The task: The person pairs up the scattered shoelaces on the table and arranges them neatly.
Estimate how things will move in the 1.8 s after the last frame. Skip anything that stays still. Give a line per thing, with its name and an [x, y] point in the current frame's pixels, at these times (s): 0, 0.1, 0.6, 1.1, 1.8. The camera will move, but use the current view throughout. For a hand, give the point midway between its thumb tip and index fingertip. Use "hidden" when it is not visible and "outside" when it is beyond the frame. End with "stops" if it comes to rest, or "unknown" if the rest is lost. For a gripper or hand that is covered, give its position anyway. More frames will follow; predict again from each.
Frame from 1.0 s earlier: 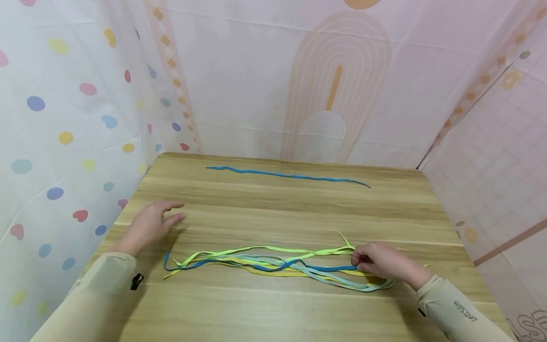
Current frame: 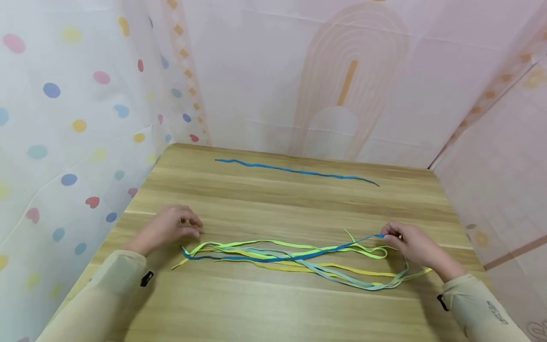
blue shoelace: hidden [287, 258] [290, 259] [292, 241] [297, 184]

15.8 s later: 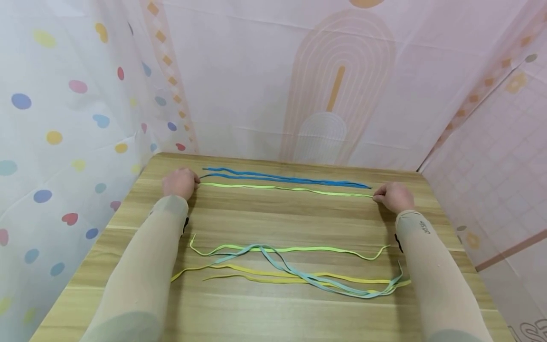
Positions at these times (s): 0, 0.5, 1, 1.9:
left hand: [188, 182] [176, 185] [152, 193] unknown
right hand: [360, 197] [368, 198] [394, 206] unknown

